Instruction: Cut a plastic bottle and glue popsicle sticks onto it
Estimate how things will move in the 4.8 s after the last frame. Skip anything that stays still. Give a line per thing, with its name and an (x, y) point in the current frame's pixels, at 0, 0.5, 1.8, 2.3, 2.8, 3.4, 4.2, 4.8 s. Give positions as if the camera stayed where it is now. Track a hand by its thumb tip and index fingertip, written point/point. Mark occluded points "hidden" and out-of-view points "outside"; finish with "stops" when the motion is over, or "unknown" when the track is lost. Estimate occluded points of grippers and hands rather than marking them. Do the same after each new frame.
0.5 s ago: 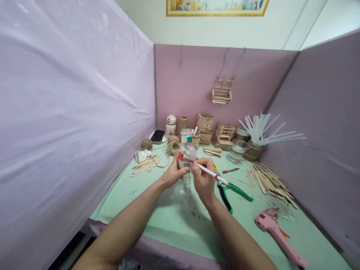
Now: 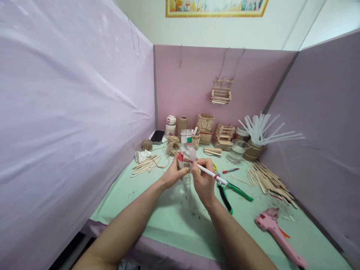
clear plastic bottle: (187, 153) (188, 154) (188, 154) (189, 154) (185, 158) (175, 150) (179, 149) (173, 151)
white marker with red tip: (210, 173) (210, 173) (210, 174) (210, 174) (215, 177) (195, 175) (204, 177) (201, 179)
clear plastic ruler: (186, 169) (186, 169) (186, 169) (187, 169) (182, 171) (175, 157) (188, 158) (186, 158)
left hand: (191, 169)/(187, 152) (190, 169)/(188, 155) (192, 169)/(188, 156) (193, 169)/(188, 157) (185, 164)/(186, 152) (177, 154)/(175, 148) (179, 155)/(180, 151) (182, 159)/(177, 149)
right hand: (196, 161)/(197, 167) (196, 161)/(198, 167) (196, 162)/(198, 167) (196, 163)/(197, 167) (210, 160)/(206, 159) (181, 172)/(191, 173) (191, 166)/(199, 169) (189, 167)/(196, 170)

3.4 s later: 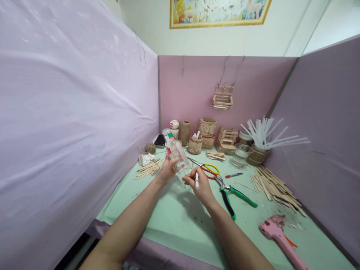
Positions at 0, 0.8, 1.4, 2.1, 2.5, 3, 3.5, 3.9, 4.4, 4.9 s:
white marker with red tip: (197, 178) (205, 180) (203, 182) (199, 184) (198, 184) (196, 183) (197, 181) stops
clear plastic ruler: (177, 160) (190, 161) (188, 161) (178, 162) stops
right hand: (183, 175)/(193, 176) (193, 169)/(201, 173) (191, 171)/(198, 173) (186, 173)/(193, 176) (183, 175)/(192, 177) stops

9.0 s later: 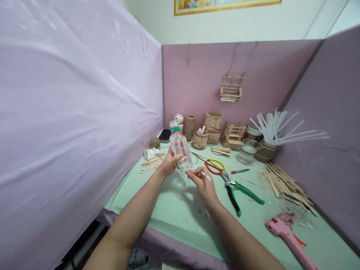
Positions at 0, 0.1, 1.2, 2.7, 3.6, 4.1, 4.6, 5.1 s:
clear plastic bottle: (181, 149) (181, 149) (181, 147) (189, 152) (191, 151) stops
white marker with red tip: (205, 175) (205, 175) (205, 177) (228, 179) (218, 172) stops
clear plastic ruler: (181, 157) (181, 158) (181, 157) (188, 169) (190, 170) stops
left hand: (184, 155)/(181, 143) (184, 155)/(181, 142) (184, 155)/(181, 143) (193, 166)/(189, 147) (197, 168)/(192, 148) stops
right hand: (188, 172)/(197, 173) (188, 171)/(197, 173) (187, 172)/(197, 173) (210, 167)/(203, 164) (203, 161)/(205, 166) stops

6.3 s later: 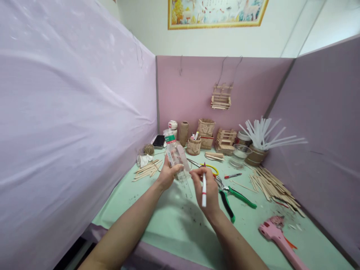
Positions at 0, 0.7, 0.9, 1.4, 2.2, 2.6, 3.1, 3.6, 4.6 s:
clear plastic bottle: (177, 157) (182, 162) (184, 163) (184, 165) (185, 165) (185, 165) (185, 165) (184, 164) (186, 161)
white marker with red tip: (204, 187) (210, 183) (210, 183) (210, 184) (210, 185) (210, 185) (210, 185) (213, 184) (207, 174)
left hand: (183, 165)/(176, 151) (183, 170)/(181, 152) (188, 171)/(183, 153) (188, 170)/(183, 155) (190, 171)/(184, 155) (189, 172)/(184, 155) (189, 172)/(184, 156) (188, 170)/(182, 155) (191, 172)/(184, 155)
right hand: (192, 173)/(195, 173) (202, 174)/(202, 173) (203, 174)/(202, 174) (204, 174)/(201, 177) (204, 174)/(202, 177) (205, 175)/(202, 178) (204, 174)/(202, 178) (206, 176)/(206, 176) (194, 168)/(196, 173)

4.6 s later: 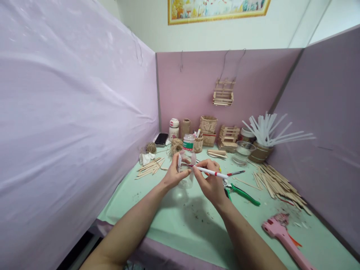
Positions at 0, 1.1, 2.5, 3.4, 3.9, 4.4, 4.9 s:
clear plastic bottle: (187, 158) (190, 158) (186, 162) (190, 162) (189, 162) (186, 162) (184, 165)
white marker with red tip: (209, 171) (204, 173) (206, 179) (211, 179) (206, 181) (207, 182) (209, 185)
left hand: (192, 170)/(185, 153) (194, 172)/(187, 154) (190, 167)/(186, 154) (189, 166)/(190, 156) (194, 172)/(185, 153) (188, 166)/(185, 155) (179, 170)/(191, 161)
right hand: (195, 166)/(197, 171) (191, 168)/(192, 172) (196, 170)/(196, 168) (200, 171)/(201, 166) (199, 172)/(195, 169) stops

